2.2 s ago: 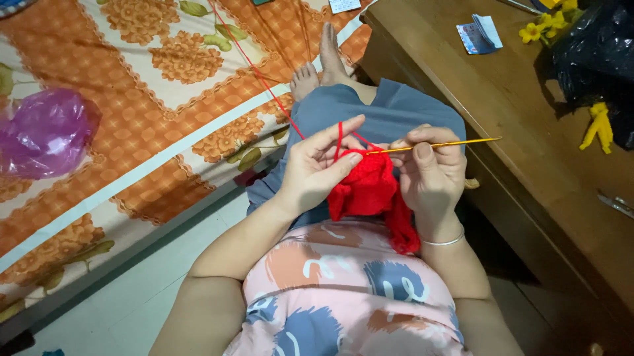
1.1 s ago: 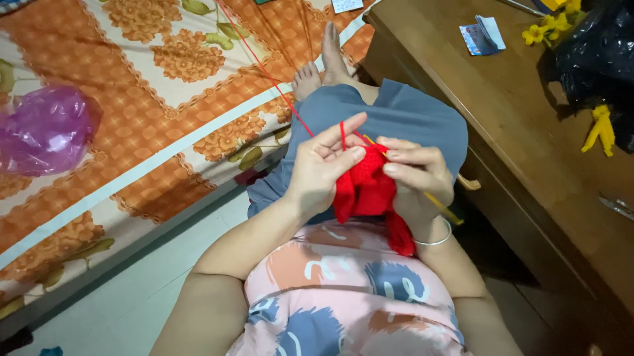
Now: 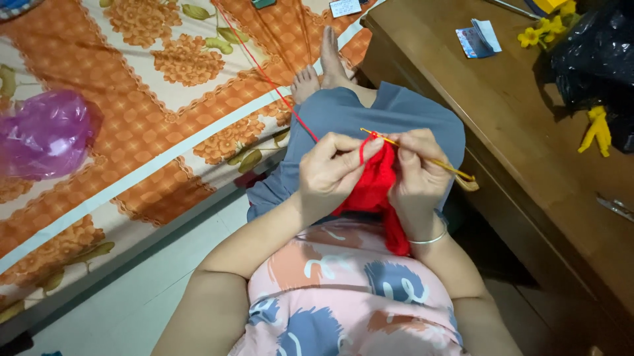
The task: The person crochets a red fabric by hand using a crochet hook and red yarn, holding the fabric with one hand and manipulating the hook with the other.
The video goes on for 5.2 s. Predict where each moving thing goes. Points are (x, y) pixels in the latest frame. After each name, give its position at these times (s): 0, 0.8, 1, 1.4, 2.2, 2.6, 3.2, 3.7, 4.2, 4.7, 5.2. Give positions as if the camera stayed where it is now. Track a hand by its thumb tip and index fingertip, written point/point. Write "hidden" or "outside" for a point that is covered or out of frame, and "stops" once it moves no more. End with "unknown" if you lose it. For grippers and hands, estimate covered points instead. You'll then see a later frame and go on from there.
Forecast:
gold crochet hook: (418, 154) (429, 143) (429, 158) (438, 175) (426, 145) (413, 163) (424, 138) (434, 145) (446, 160) (437, 146) (445, 161)
red crocheted fabric with yarn: (373, 182) (373, 185) (371, 184) (366, 190) (366, 195) (370, 189) (369, 193) (368, 190) stops
left hand: (367, 153)/(378, 140) (344, 151)/(363, 126) (383, 173)/(360, 101) (375, 164)/(360, 99) (369, 168)/(379, 121) (378, 159)/(376, 117) (360, 165)/(357, 117) (357, 157)/(349, 114) stops
right hand: (405, 148)/(402, 142) (429, 145)/(429, 135) (418, 156)/(417, 154) (413, 164)/(408, 167) (429, 143)/(419, 142) (387, 161)/(389, 160) (415, 138)/(415, 135) (423, 141)/(421, 140) (424, 150)/(420, 152) (431, 142)/(428, 144) (412, 148)/(409, 153)

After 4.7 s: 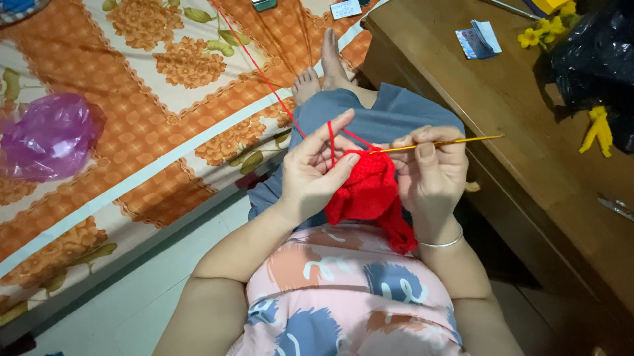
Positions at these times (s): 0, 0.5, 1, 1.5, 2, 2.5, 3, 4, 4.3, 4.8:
gold crochet hook: (436, 144) (444, 159) (435, 171) (405, 179) (436, 174) (424, 157) (424, 160) (408, 137) (418, 141) (421, 164)
left hand: (356, 157)/(347, 114) (354, 157)/(345, 115) (355, 156)/(346, 115) (361, 151)/(352, 111) (355, 149)/(352, 117) (361, 147)/(363, 121) (359, 149)/(366, 128) (364, 150)/(372, 138) (375, 170)/(369, 127) (374, 162)/(365, 114)
right hand: (429, 140)/(427, 142) (411, 146)/(408, 151) (395, 153)/(391, 156) (382, 163)/(375, 164) (414, 166)/(403, 165) (418, 154)/(410, 153) (399, 147)/(392, 146) (411, 137)/(405, 125) (424, 144)/(420, 134) (400, 161)/(398, 157)

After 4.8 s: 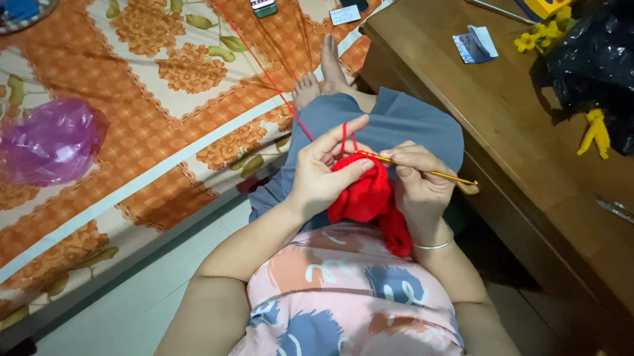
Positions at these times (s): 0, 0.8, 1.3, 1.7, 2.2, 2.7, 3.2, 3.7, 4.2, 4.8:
gold crochet hook: (417, 167) (429, 167) (427, 157) (409, 170) (410, 151) (415, 149) (431, 155) (425, 187) (395, 185) (430, 176)
left hand: (371, 165)/(362, 119) (365, 167)/(362, 123) (360, 169)/(366, 133) (366, 165)/(373, 129) (358, 165)/(356, 128) (357, 162)/(357, 129) (354, 163)/(353, 131) (354, 158)/(354, 128) (358, 157)/(352, 121) (358, 150)/(360, 132)
right hand: (397, 164)/(395, 161) (412, 160)/(399, 163) (437, 153)/(415, 158) (395, 171)/(386, 169) (390, 148)/(384, 148) (407, 147)/(399, 148) (422, 148)/(414, 149) (393, 163)/(386, 166) (377, 171)/(371, 173) (416, 168)/(402, 166)

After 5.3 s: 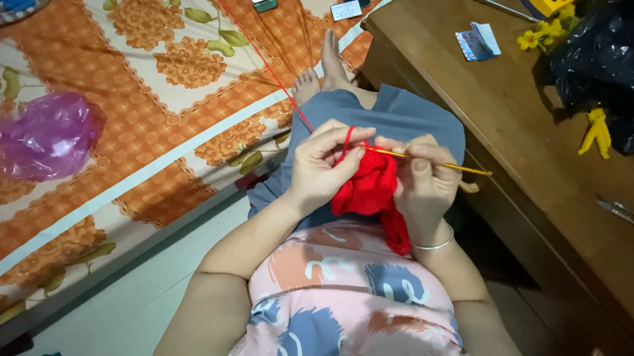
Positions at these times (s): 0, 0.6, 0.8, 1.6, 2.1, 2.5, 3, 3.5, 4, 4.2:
gold crochet hook: (426, 160) (434, 158) (431, 148) (433, 164) (432, 172) (435, 176) (443, 176) (427, 153) (479, 216) (430, 156)
red crocheted fabric with yarn: (368, 183) (374, 179) (376, 176) (375, 191) (368, 187) (367, 190) (365, 196) (369, 187) (393, 205) (378, 191)
left hand: (362, 148)/(369, 130) (367, 152)/(375, 133) (369, 157)/(377, 139) (386, 185)/(368, 114) (374, 160)/(359, 110) (370, 161)/(362, 112) (366, 171)/(371, 124) (377, 161)/(378, 118) (409, 211)/(394, 207) (392, 160)/(399, 126)
right hand: (423, 156)/(412, 154) (417, 148)/(409, 145) (425, 146)/(418, 139) (424, 163)/(419, 164) (404, 163)/(401, 163) (413, 169)/(403, 171) (441, 174)/(416, 173) (435, 153)/(414, 153) (419, 210)/(405, 216) (422, 155)/(415, 159)

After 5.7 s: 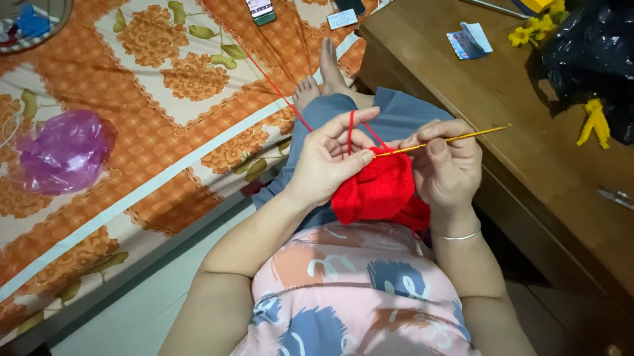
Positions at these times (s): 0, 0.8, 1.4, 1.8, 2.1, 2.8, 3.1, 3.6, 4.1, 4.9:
gold crochet hook: (441, 141) (456, 158) (407, 179) (430, 193) (437, 185) (430, 159) (413, 138) (422, 152) (441, 165) (437, 151)
red crocheted fabric with yarn: (376, 189) (374, 189) (370, 188) (369, 188) (368, 189) (375, 182) (371, 180) (368, 189) (365, 191) (363, 195)
left hand: (373, 157)/(372, 113) (371, 159)/(366, 113) (371, 154)/(359, 108) (367, 151)/(365, 114) (366, 151)/(363, 115) (370, 150)/(376, 129) (371, 151)/(380, 141) (383, 163)/(364, 106) (373, 158)/(362, 106) (373, 165)/(376, 122)
right hand: (436, 139)/(429, 137) (446, 148)/(436, 149) (396, 171)/(387, 169) (412, 182)/(401, 176) (421, 178)/(411, 174) (420, 154)/(412, 145) (419, 139)/(414, 124) (426, 152)/(419, 143) (435, 160)/(422, 156) (444, 151)/(431, 148)

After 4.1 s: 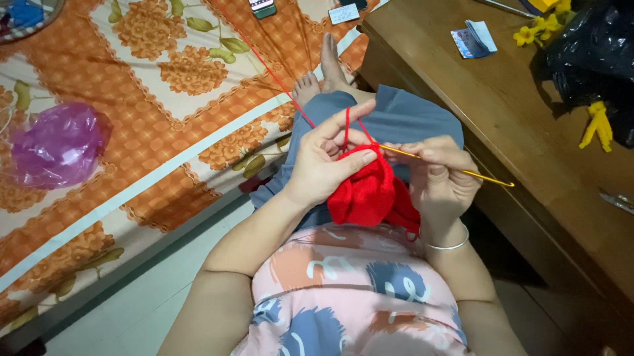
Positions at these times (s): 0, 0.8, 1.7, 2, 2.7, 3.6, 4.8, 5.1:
gold crochet hook: (445, 165) (441, 150) (440, 148) (449, 151) (453, 164) (443, 151) (442, 180) (425, 193)
left hand: (376, 157)/(366, 104) (375, 164)/(379, 120) (372, 158)/(372, 119) (373, 159)/(370, 118) (371, 159)/(372, 122) (366, 155)/(366, 117) (367, 152)/(373, 122) (367, 152)/(376, 128)
right hand: (438, 160)/(425, 156) (447, 150)/(434, 148) (439, 145)/(435, 133) (445, 146)/(440, 135) (441, 155)/(429, 153) (441, 143)/(432, 143) (417, 159)/(410, 159) (397, 165)/(392, 166)

